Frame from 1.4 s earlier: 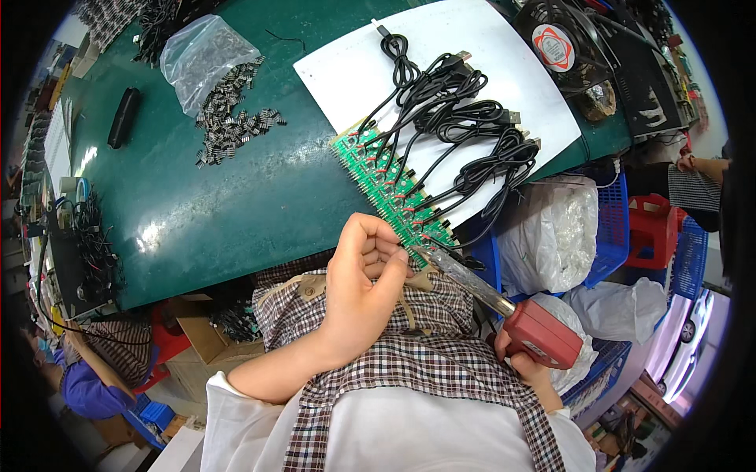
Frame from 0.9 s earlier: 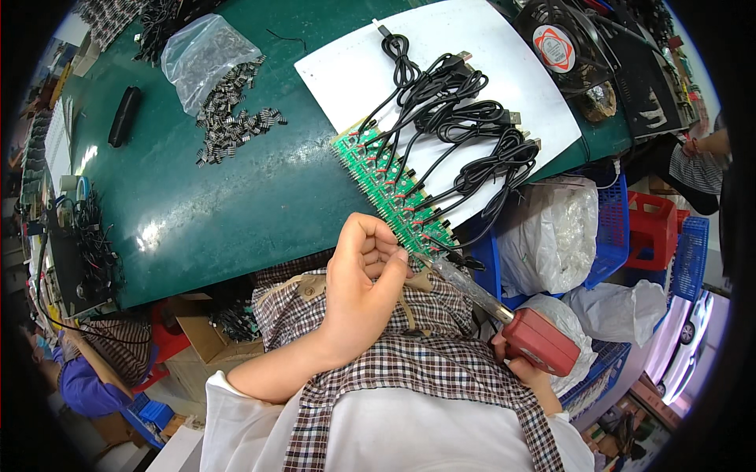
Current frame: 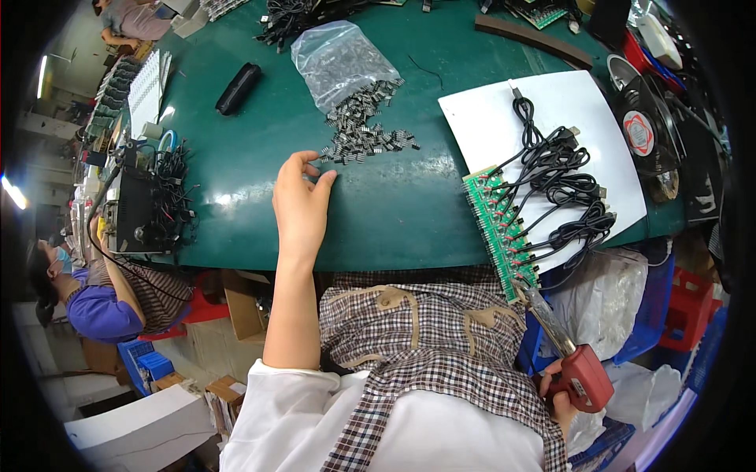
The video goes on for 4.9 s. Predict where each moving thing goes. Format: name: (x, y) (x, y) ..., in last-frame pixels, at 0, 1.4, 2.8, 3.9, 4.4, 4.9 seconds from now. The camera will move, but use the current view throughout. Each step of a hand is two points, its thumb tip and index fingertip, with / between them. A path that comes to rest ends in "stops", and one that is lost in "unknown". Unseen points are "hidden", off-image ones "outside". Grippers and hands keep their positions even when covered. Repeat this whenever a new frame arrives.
red soldering gun: (580, 372) (567, 360) (573, 391) (566, 387) (571, 394) (566, 391)
left hand: (329, 174)/(315, 159) (349, 213)/(350, 202) (491, 299)/(483, 270) (490, 298)/(485, 278) unknown
right hand: (557, 398)/(557, 361) (544, 383)/(550, 354) (550, 415)/(546, 382) (537, 409)/(540, 374) (536, 414)/(540, 382) (531, 410)/(539, 381)

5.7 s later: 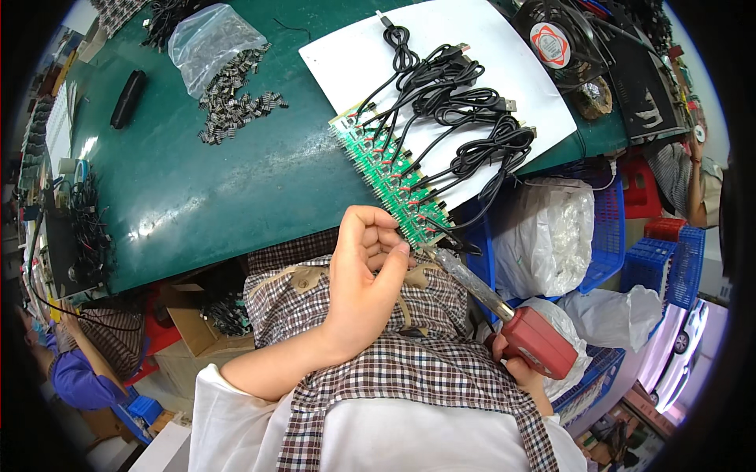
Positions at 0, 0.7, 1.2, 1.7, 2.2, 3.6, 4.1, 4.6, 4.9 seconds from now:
red soldering gun: (530, 337) (529, 335) (533, 336) (550, 353) (632, 169) (648, 258) (641, 265) (643, 292) (641, 295)
right hand: (492, 368)/(509, 317) (485, 365)/(502, 321) (495, 366)/(507, 322) (502, 373)/(516, 332) (615, 186)/(628, 178) (635, 258)/(642, 249) (631, 262)/(643, 257) (635, 293)/(646, 286) (630, 293)/(639, 285)

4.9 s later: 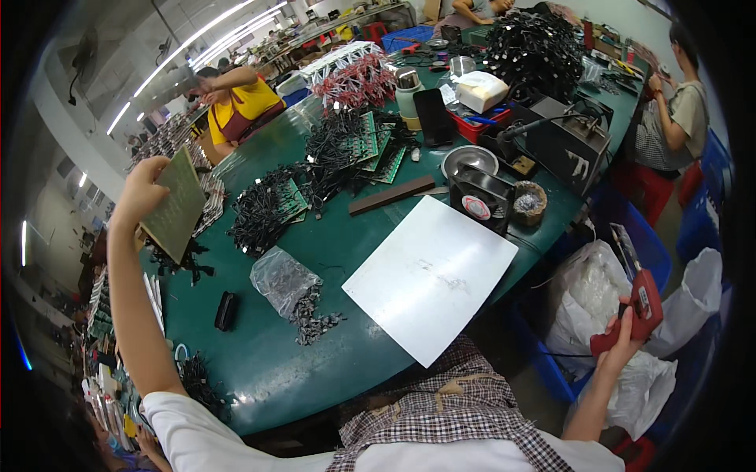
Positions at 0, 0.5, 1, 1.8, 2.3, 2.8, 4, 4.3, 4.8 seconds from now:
red soldering gun: (643, 300) (662, 318) (651, 294) (509, 301) (555, 275) (571, 284) (474, 333) (478, 332) (479, 348)
wide green circuit board panel with many black USB cables: (180, 215) (427, 215) (431, 299) (426, 302) (430, 302) (439, 306) stops
left hand: (162, 192)/(167, 167) (313, 242)/(333, 220) (399, 354)/(422, 335) (343, 324)/(340, 315) (416, 247)/(420, 262) (410, 268)/(416, 243) (363, 363)/(365, 360) (361, 359)/(365, 352) (366, 351)/(368, 343)
right hand: (630, 309)/(638, 295) (646, 326)/(655, 312) (635, 307)/(640, 287) (498, 332)/(505, 294) (548, 295)/(542, 272) (565, 303)/(554, 282) (459, 367)/(454, 332) (459, 365)/(463, 335) (459, 384)/(460, 356)

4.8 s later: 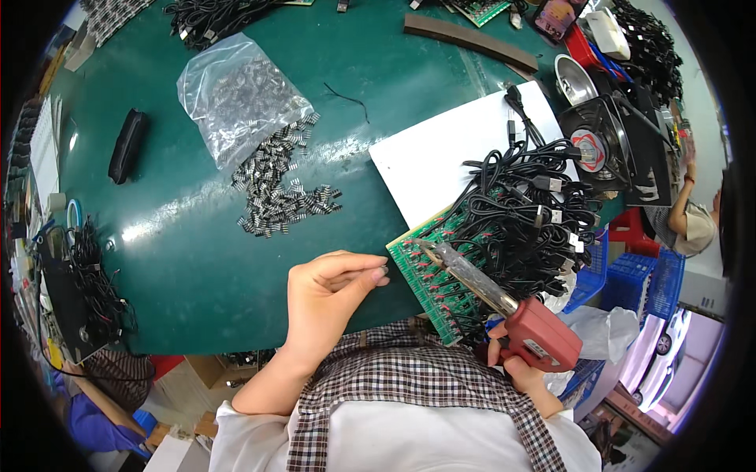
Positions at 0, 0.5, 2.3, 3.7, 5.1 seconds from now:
red soldering gun: (535, 330) (531, 341) (523, 341) (532, 337) (534, 336)
left hand: (379, 273)/(383, 260) (387, 261)/(386, 229) (387, 258)/(377, 216) (326, 219)/(324, 204) (326, 224)/(325, 207)
right hand: (500, 365)/(499, 320) (485, 375)/(487, 341) (479, 366)/(485, 331) (509, 368)/(497, 323) (511, 370)/(507, 314)

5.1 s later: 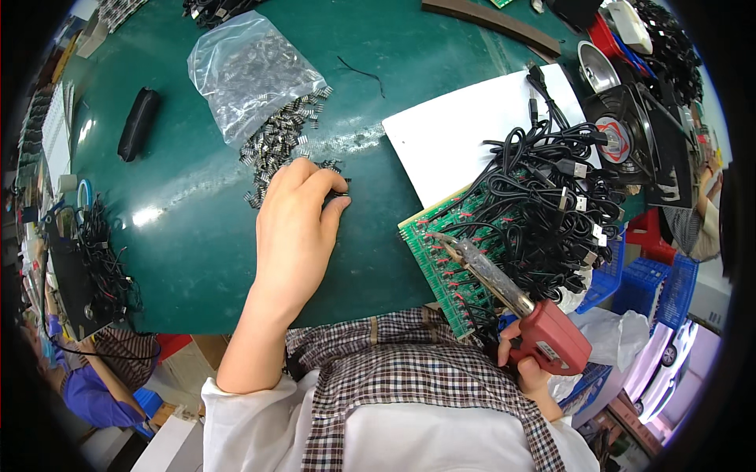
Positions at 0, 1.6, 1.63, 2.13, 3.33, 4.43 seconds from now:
red soldering gun: (548, 334) (535, 340) (535, 340) (536, 340) (533, 335) (540, 341)
left hand: (336, 202)/(335, 184) (402, 255)/(392, 235) (403, 255)/(393, 235) (402, 254)/(392, 234) (345, 196)/(344, 176) (403, 270)/(401, 249)
right hand: (522, 369)/(522, 308) (493, 368)/(504, 325) (496, 368)/(507, 323) (491, 372)/(510, 319) (493, 367)/(507, 312) (511, 373)/(504, 330)

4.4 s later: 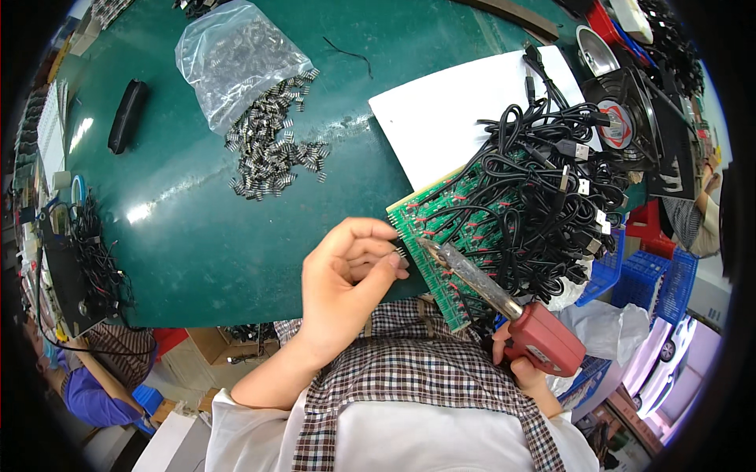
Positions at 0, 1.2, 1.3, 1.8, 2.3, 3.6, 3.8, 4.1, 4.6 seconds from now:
left hand: (393, 259)/(391, 236) (399, 252)/(388, 222) (400, 252)/(389, 220) (322, 192)/(312, 177) (312, 198)/(315, 186) (340, 248)/(344, 239) (320, 251)/(326, 234) (379, 292)/(390, 280) (338, 266)/(342, 248)
right hand: (509, 369)/(502, 322) (488, 370)/(506, 325) (493, 371)/(508, 326) (492, 360)/(500, 322) (498, 366)/(505, 328) (506, 371)/(502, 328) (501, 373)/(502, 331) (519, 374)/(510, 332) (517, 375)/(508, 332)

